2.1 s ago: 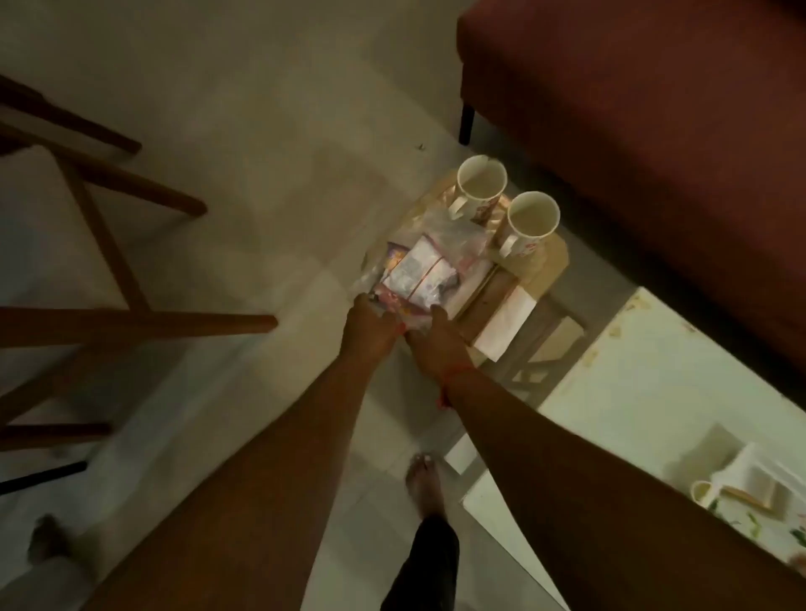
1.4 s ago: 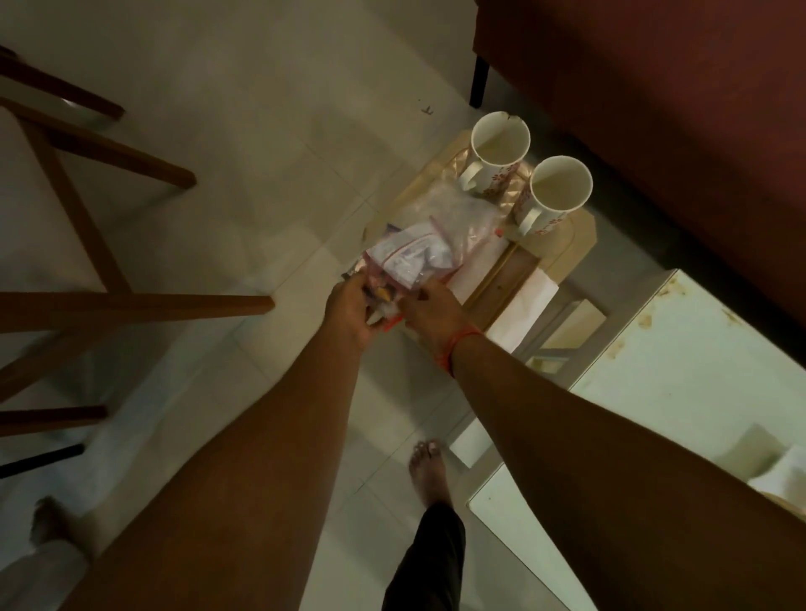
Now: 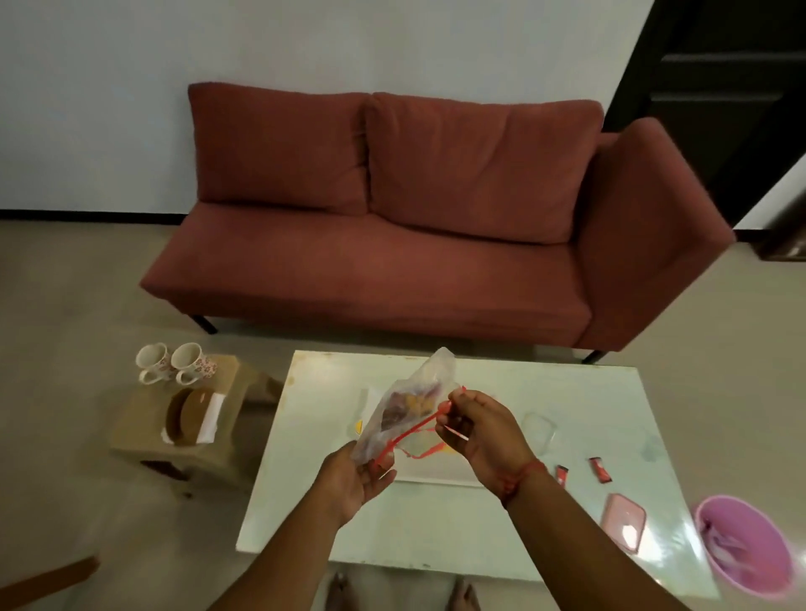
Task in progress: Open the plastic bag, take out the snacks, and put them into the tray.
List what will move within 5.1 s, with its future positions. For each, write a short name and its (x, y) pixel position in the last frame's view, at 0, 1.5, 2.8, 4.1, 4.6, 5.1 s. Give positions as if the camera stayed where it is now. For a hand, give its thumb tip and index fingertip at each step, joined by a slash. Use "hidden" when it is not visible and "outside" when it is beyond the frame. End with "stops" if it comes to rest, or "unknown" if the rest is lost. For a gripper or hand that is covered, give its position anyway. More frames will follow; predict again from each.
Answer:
clear plastic zip bag with red seal: (409, 409) (332, 407) (389, 369) (421, 343) (411, 368) (377, 370)
yellow and red snack packet: (407, 407) (315, 449) (403, 389) (446, 361) (426, 388) hidden
left hand: (370, 443)/(383, 446) (300, 328)/(316, 340) (421, 299)/(413, 305) (373, 309)/(379, 310) (406, 314)/(391, 330) (397, 297)/(400, 310)
right hand: (458, 393)/(445, 404) (415, 352)/(403, 341) (438, 300)/(437, 303) (497, 277)/(494, 271) (486, 280)/(483, 279) (377, 406)/(385, 348)

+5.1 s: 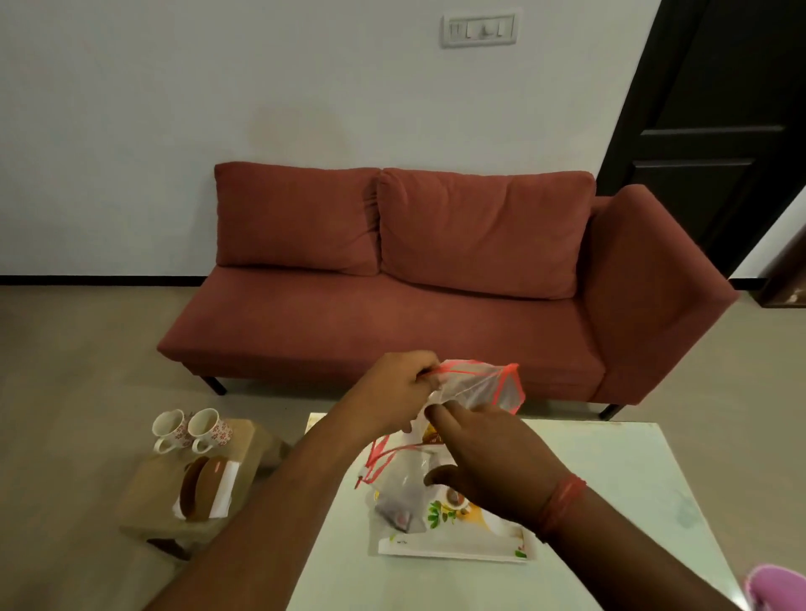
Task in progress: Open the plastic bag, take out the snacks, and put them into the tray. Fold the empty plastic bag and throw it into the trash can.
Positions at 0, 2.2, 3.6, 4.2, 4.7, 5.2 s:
clear plastic zip bag with red seal: (422, 447) (435, 459) (424, 448) (432, 496) (423, 509) (414, 433)
yellow and red snack packet: hidden (426, 456) (495, 402) (472, 508) (481, 509) (481, 509)
black salted peanuts packet: hidden hidden (546, 387) (496, 491) hidden hidden
left hand: (437, 373)/(441, 386) (427, 405)/(429, 399) (402, 418)/(402, 427) (414, 475)/(410, 480) (406, 482)/(404, 485) (399, 417)/(398, 425)
right hand: (423, 484)/(427, 424) (446, 464)/(429, 439) (503, 412)/(510, 387) (472, 512)/(479, 505) (492, 492)/(491, 468) (358, 517)/(345, 498)

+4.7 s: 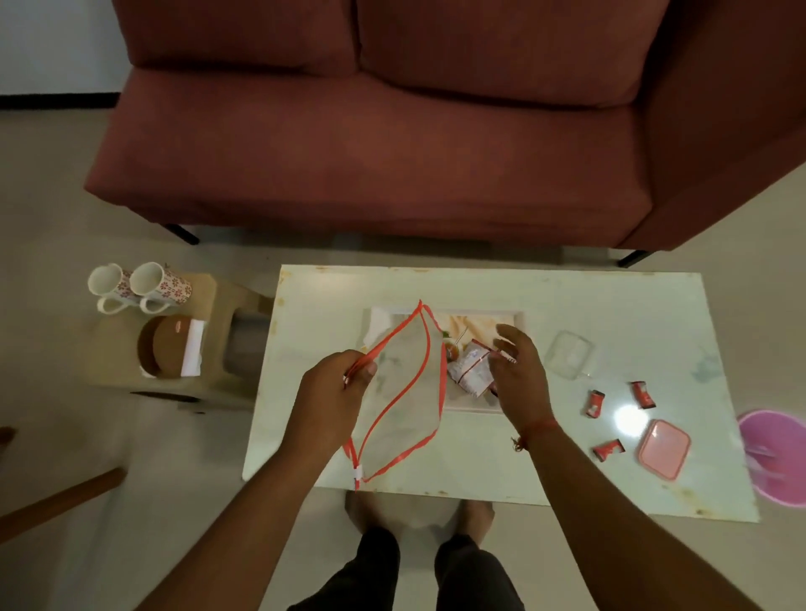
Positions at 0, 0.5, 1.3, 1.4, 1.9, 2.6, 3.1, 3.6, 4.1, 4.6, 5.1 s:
clear plastic zip bag with red seal: (399, 393) (369, 314) (383, 456) (402, 423) (563, 399) (607, 357) (536, 287) (527, 233) (536, 291) (516, 254) (532, 209)
left hand: (377, 362)/(375, 364) (340, 287)/(343, 300) (300, 364)/(329, 356) (300, 334)/(329, 340) (390, 309)/(434, 312) (421, 277)/(416, 182) (411, 235)/(415, 165) (333, 97)/(335, 108) unknown
right hand: (493, 362)/(494, 335) (258, 462)/(230, 435) (419, 247)/(440, 184) (605, 223)/(744, 99) (764, 360)/(684, 305) outside (674, 264)/(685, 197) (708, 137)/(737, 122) (554, 197)/(550, 176) (568, 148)/(554, 127) (619, 186)/(599, 150)

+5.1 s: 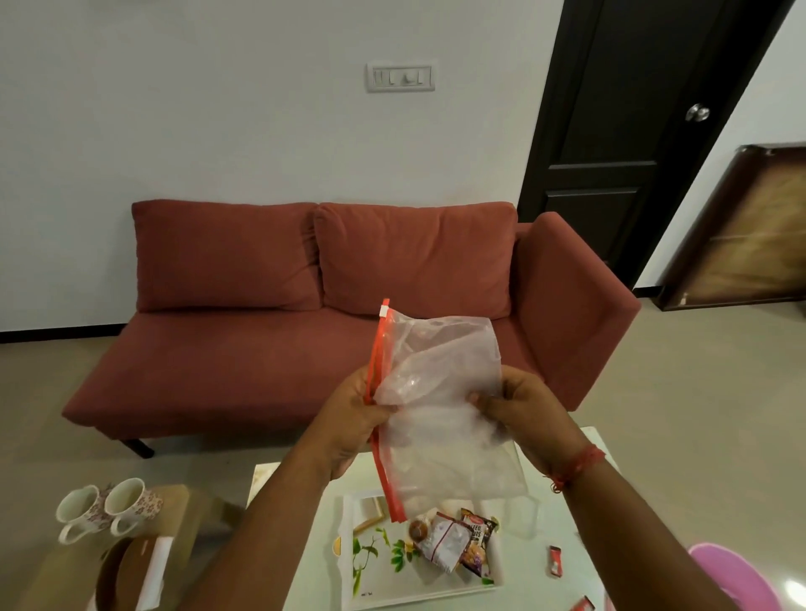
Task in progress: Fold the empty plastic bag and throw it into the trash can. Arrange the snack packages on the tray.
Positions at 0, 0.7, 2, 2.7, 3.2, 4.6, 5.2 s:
clear plastic zip bag with red seal: (441, 409) (448, 444) (609, 421) (801, 533) (771, 564) (643, 545) hidden
left hand: (402, 407)/(409, 373) (410, 412)/(431, 421) (544, 433)/(527, 380) (727, 513)/(725, 504) (679, 536)/(678, 526) (406, 573)/(398, 520) (436, 580)/(436, 527)
right hand: (472, 397)/(459, 386) (464, 438)/(460, 417) (593, 451)/(614, 414) (786, 583)/(779, 565) (735, 594)/(735, 575) (451, 555)/(463, 516) (457, 550)/(444, 527)

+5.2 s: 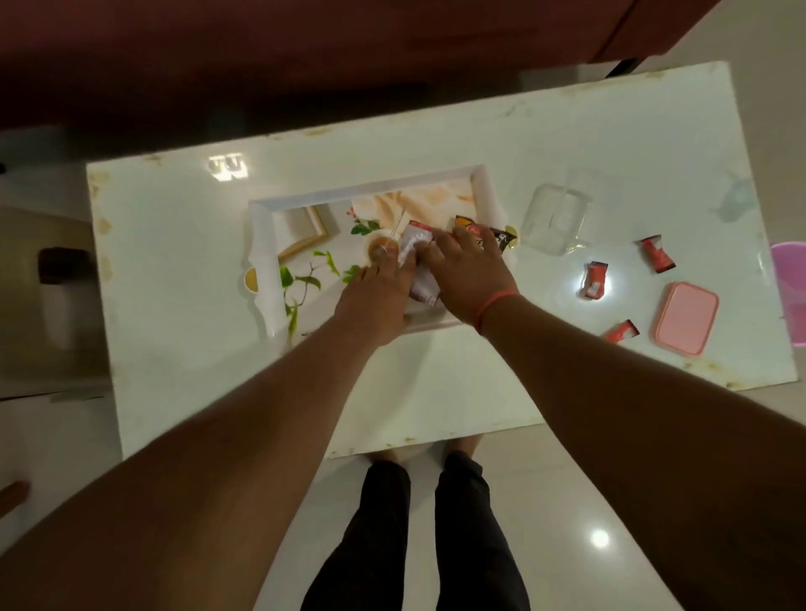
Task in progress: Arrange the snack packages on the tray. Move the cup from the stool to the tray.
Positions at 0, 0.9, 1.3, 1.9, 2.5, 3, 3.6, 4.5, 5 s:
yellow and red snack packet: (422, 256) (447, 203) (457, 206) (471, 200) stops
black salted peanuts packet: (485, 239) (485, 239) (485, 239) (485, 239) (485, 239) (460, 293) (490, 276) (498, 274) (498, 274)
left hand: (412, 317)/(413, 248) (413, 235)/(416, 228) (413, 223)/(412, 212) (443, 233)/(447, 221) (439, 238)/(432, 226) (437, 282)/(432, 277) (469, 291)/(460, 261) (270, 312)/(220, 261) outside
right hand: (447, 277)/(426, 247) (466, 192)/(482, 172) (516, 193)/(516, 177) (520, 210)/(518, 188) (525, 209)/(532, 192) (484, 267)/(493, 262) (517, 258)/(527, 250) (286, 304)/(303, 244) outside

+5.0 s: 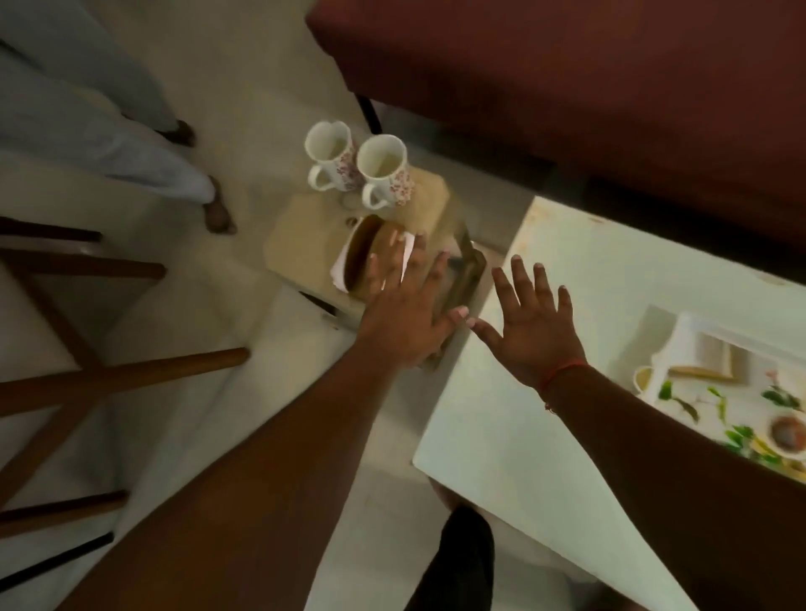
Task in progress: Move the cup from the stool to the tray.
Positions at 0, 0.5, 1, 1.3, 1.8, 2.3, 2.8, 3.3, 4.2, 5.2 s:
white floral mug: (330, 152) (330, 152) (342, 158) (391, 115) (747, 226) outside outside outside stops
white floral mug: (384, 169) (384, 169) (381, 171) (459, 159) (794, 349) outside outside outside outside outside
left hand: (463, 306)/(442, 248) (348, 178)/(329, 131) (352, 161)/(343, 125) (400, 140)/(400, 93) (732, 265)/(800, 223) outside outside outside outside/(798, 444) (766, 380)/(749, 343)
right hand: (474, 314)/(499, 270) (387, 197)/(391, 131) (386, 185)/(361, 136) (453, 184)/(463, 121) (759, 363)/outside outside outside outside outside outside

